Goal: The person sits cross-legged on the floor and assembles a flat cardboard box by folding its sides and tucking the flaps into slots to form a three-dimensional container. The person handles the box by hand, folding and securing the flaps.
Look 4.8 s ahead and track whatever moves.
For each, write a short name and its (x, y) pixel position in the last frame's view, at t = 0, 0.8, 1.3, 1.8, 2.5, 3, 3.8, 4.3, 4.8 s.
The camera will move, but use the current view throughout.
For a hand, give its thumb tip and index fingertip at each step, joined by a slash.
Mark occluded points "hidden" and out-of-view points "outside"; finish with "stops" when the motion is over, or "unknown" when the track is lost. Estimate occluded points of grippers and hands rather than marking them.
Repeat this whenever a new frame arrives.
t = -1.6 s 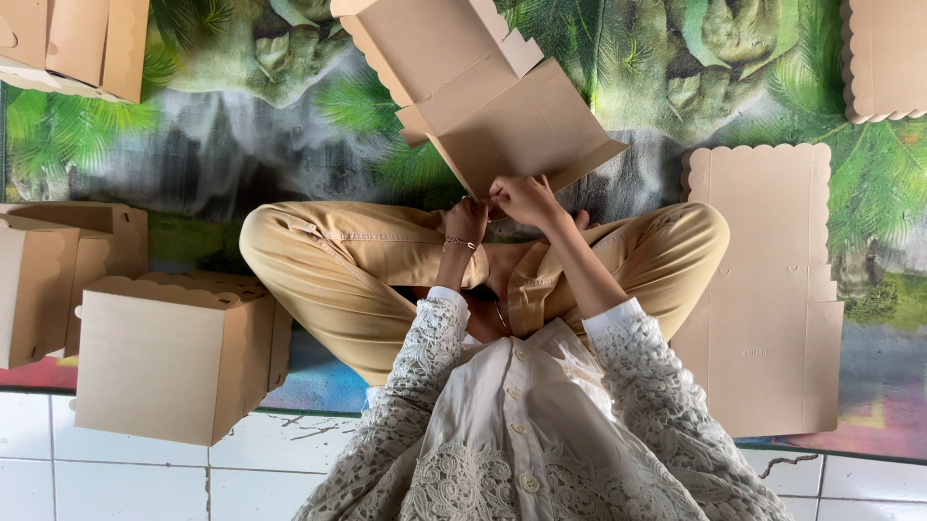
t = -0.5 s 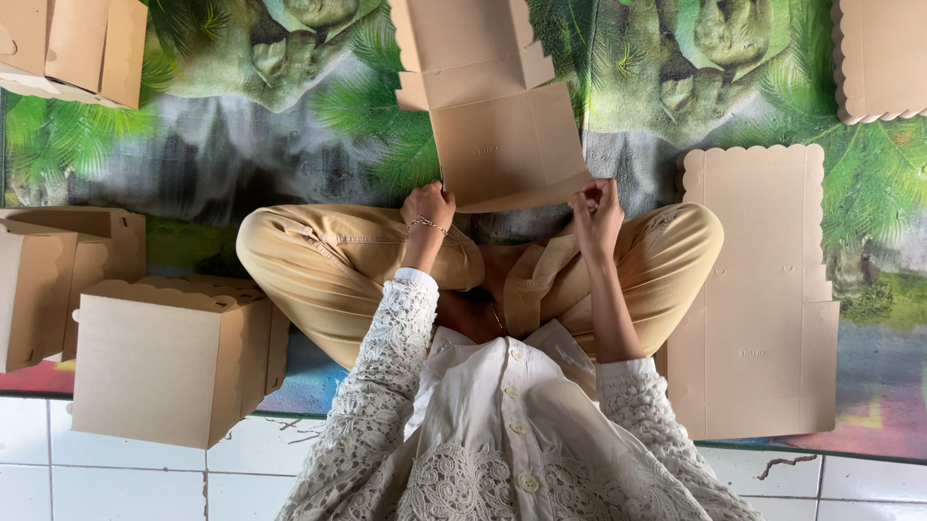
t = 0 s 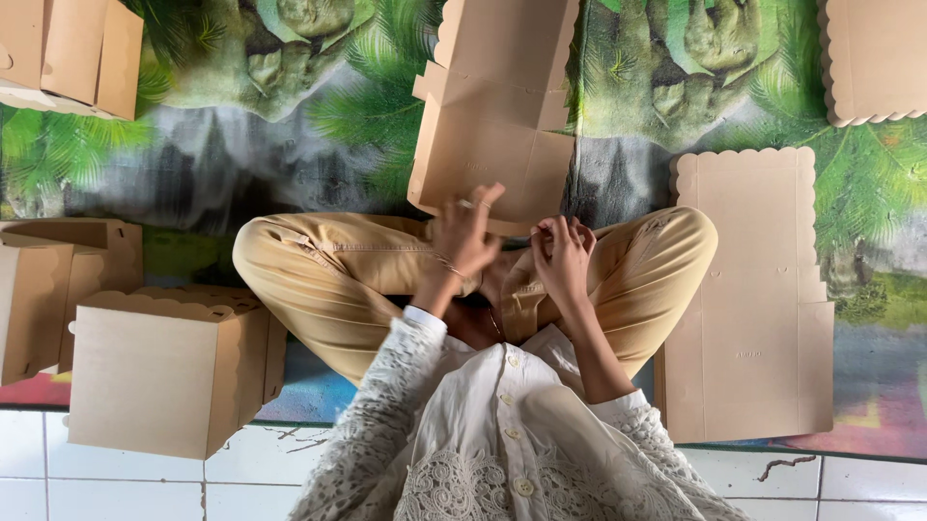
brown scalloped cardboard box blank: (492, 104) (489, 107) (474, 110) (460, 107) stops
left hand: (492, 237)/(498, 186) (505, 262)/(501, 255) (505, 264)/(507, 252) (518, 231)/(498, 197) (501, 195)/(495, 187) (472, 186)/(459, 170) (480, 196)/(473, 160) (488, 221)/(470, 182) (472, 187)/(449, 163)
right hand: (537, 231)/(542, 229) (541, 200)/(558, 191) (546, 182)/(544, 175) (517, 186)/(521, 171) (497, 170)/(505, 151) (494, 199)/(486, 160) (486, 182)/(486, 158) (490, 165)/(491, 135) (510, 229)/(512, 221)

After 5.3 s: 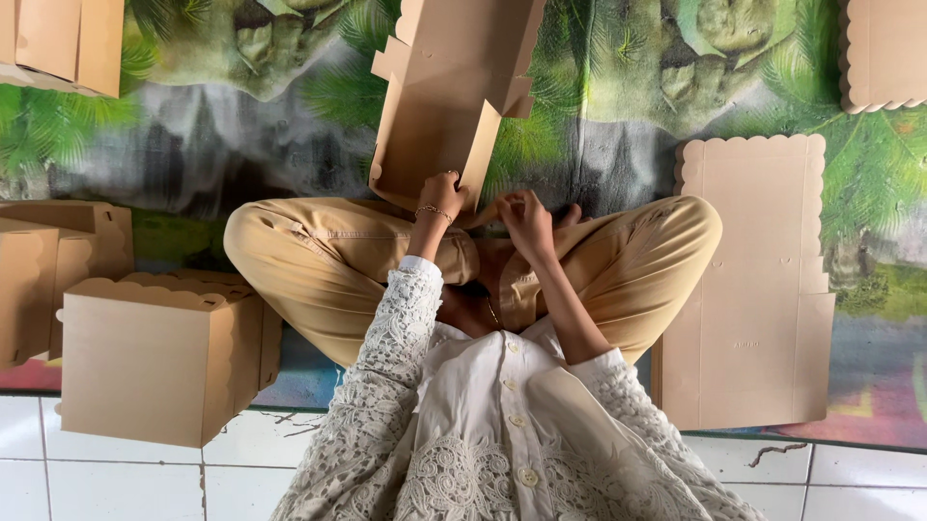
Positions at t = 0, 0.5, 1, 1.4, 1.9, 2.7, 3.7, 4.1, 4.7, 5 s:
brown scalloped cardboard box blank: (450, 84) (449, 86) (452, 84) (460, 85) (465, 85) (468, 85) (457, 83) (463, 84) (474, 88) (473, 87)
left hand: (466, 190)/(459, 187) (476, 186)/(464, 202) (498, 170)/(486, 171) (517, 205)/(522, 174) (521, 197)/(536, 160) (538, 185)/(545, 181) (492, 198)/(484, 186) (484, 188)/(476, 181) (503, 197)/(490, 195) (502, 197)/(491, 198)
right hand: (497, 199)/(509, 197) (482, 190)/(487, 176) (494, 217)/(522, 201) (544, 205)/(564, 192) (537, 219)/(542, 198) (534, 235)/(538, 210) (521, 197)/(529, 179) (526, 200)/(525, 193) (527, 198)/(525, 190) (520, 191)/(518, 195)

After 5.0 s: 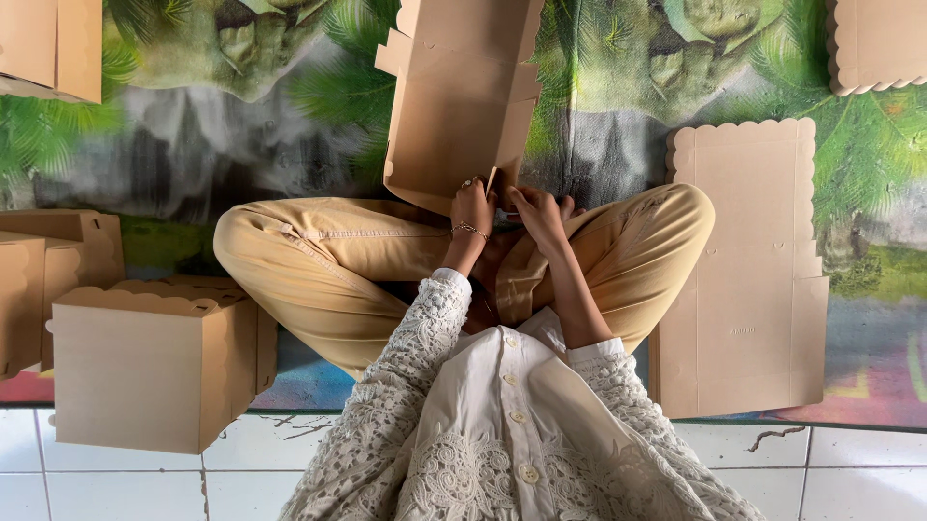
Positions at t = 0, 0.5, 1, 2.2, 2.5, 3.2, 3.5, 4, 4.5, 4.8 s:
left hand: (493, 191)/(483, 193) (505, 192)/(494, 183) (484, 174)/(469, 183) (475, 181)/(463, 185) (474, 181)/(460, 183) (461, 182)/(463, 189) stops
right hand: (511, 185)/(509, 190) (513, 186)/(520, 181) (477, 191)/(492, 169) (470, 194)/(481, 185) stops

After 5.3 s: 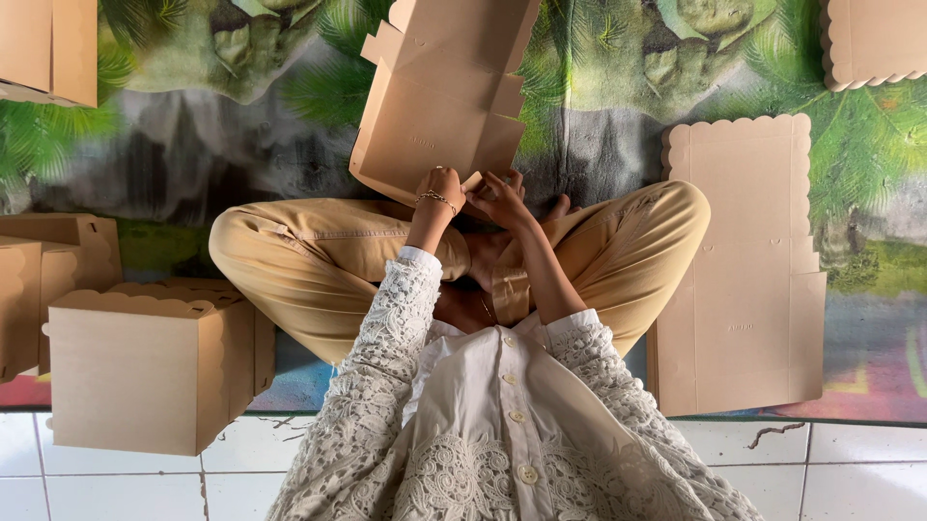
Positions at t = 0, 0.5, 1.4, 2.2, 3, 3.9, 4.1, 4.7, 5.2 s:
left hand: (462, 188)/(451, 185) (460, 185)/(455, 188) (461, 189)/(451, 189) (463, 189)/(456, 187) (451, 178)/(444, 167) (498, 167)/(477, 177) (493, 174)/(481, 177) (482, 170)/(476, 177) (483, 177)/(477, 181)
right hand: (466, 194)/(479, 186) (466, 191)/(478, 187) (464, 194)/(479, 188) (462, 195)/(477, 182) (476, 193)/(476, 200) (501, 186)/(504, 185) (496, 181)/(501, 184) (487, 183)/(486, 195) (483, 186)/(485, 203)

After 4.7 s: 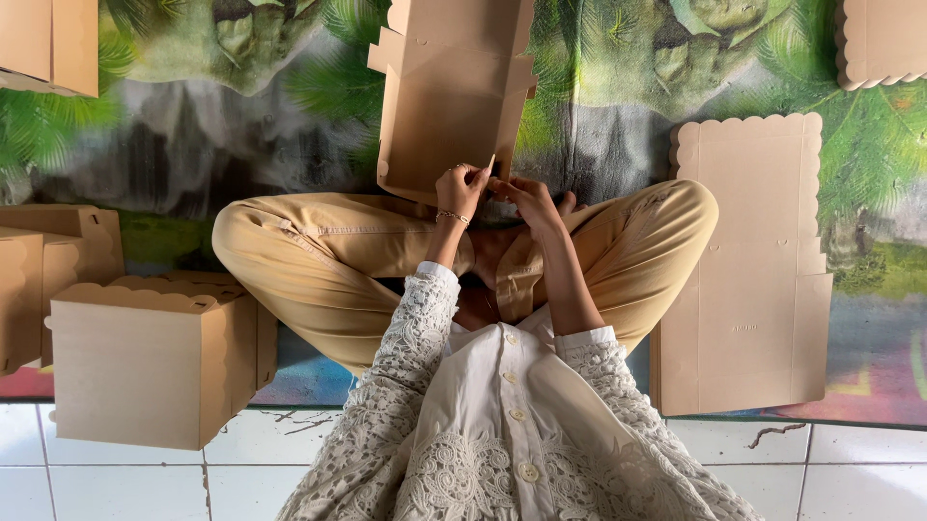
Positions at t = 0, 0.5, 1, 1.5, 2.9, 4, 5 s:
brown scalloped cardboard box blank: (452, 74) (452, 75) (451, 75) (453, 74) (446, 78) (445, 73) (529, 104)
left hand: (488, 167)/(481, 174) (489, 174)/(483, 179) (483, 181)/(477, 184) (485, 179)/(477, 178) (481, 189)/(477, 175) (482, 188)/(482, 174) (435, 193)/(446, 192)
right hand: (493, 182)/(492, 193) (489, 184)/(491, 202) (488, 185)/(499, 206) (480, 184)/(485, 189) (489, 184)/(489, 187) (500, 174)/(490, 182) (562, 175)/(552, 150)

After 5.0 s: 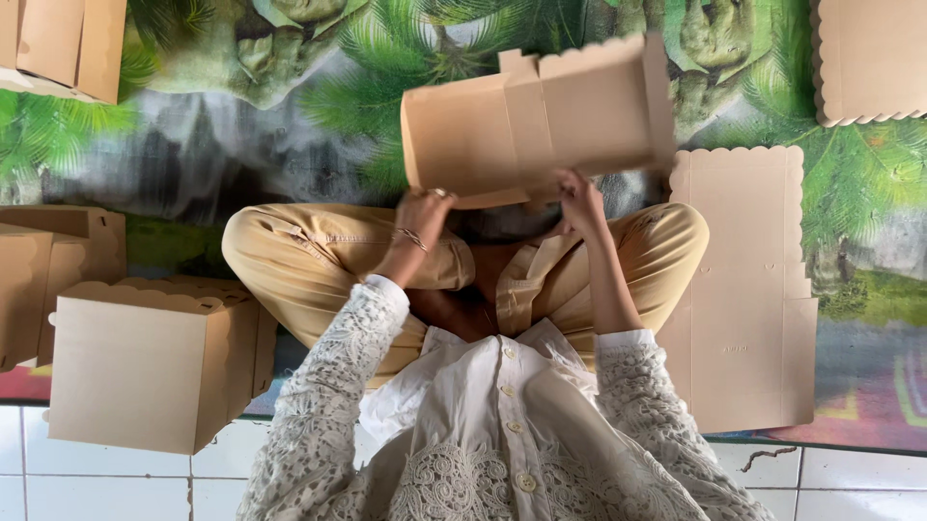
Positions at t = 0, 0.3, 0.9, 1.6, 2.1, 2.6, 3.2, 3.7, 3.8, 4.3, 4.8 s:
brown scalloped cardboard box blank: (533, 124) (520, 124) (522, 122) (470, 106) (481, 108) (472, 109) (455, 110) (444, 118) stops
left hand: (440, 205)/(452, 205) (478, 211)/(489, 188) (490, 201)/(502, 192) (500, 169)/(493, 157) (496, 169)/(493, 168) (474, 182)/(482, 173) (489, 168)/(485, 165) (486, 169)/(482, 166) (485, 170)/(482, 168) (485, 168)/(479, 166) (481, 166)/(475, 165)
right hand: (563, 191)/(553, 168) (548, 195)/(552, 168) (538, 173)/(537, 170) (510, 178)/(495, 163) (512, 177)/(515, 169) (513, 182)/(509, 170) (504, 183)/(518, 179) (493, 187)/(495, 188) (495, 187)/(493, 189) (494, 186)/(487, 188) (491, 180)/(485, 189)

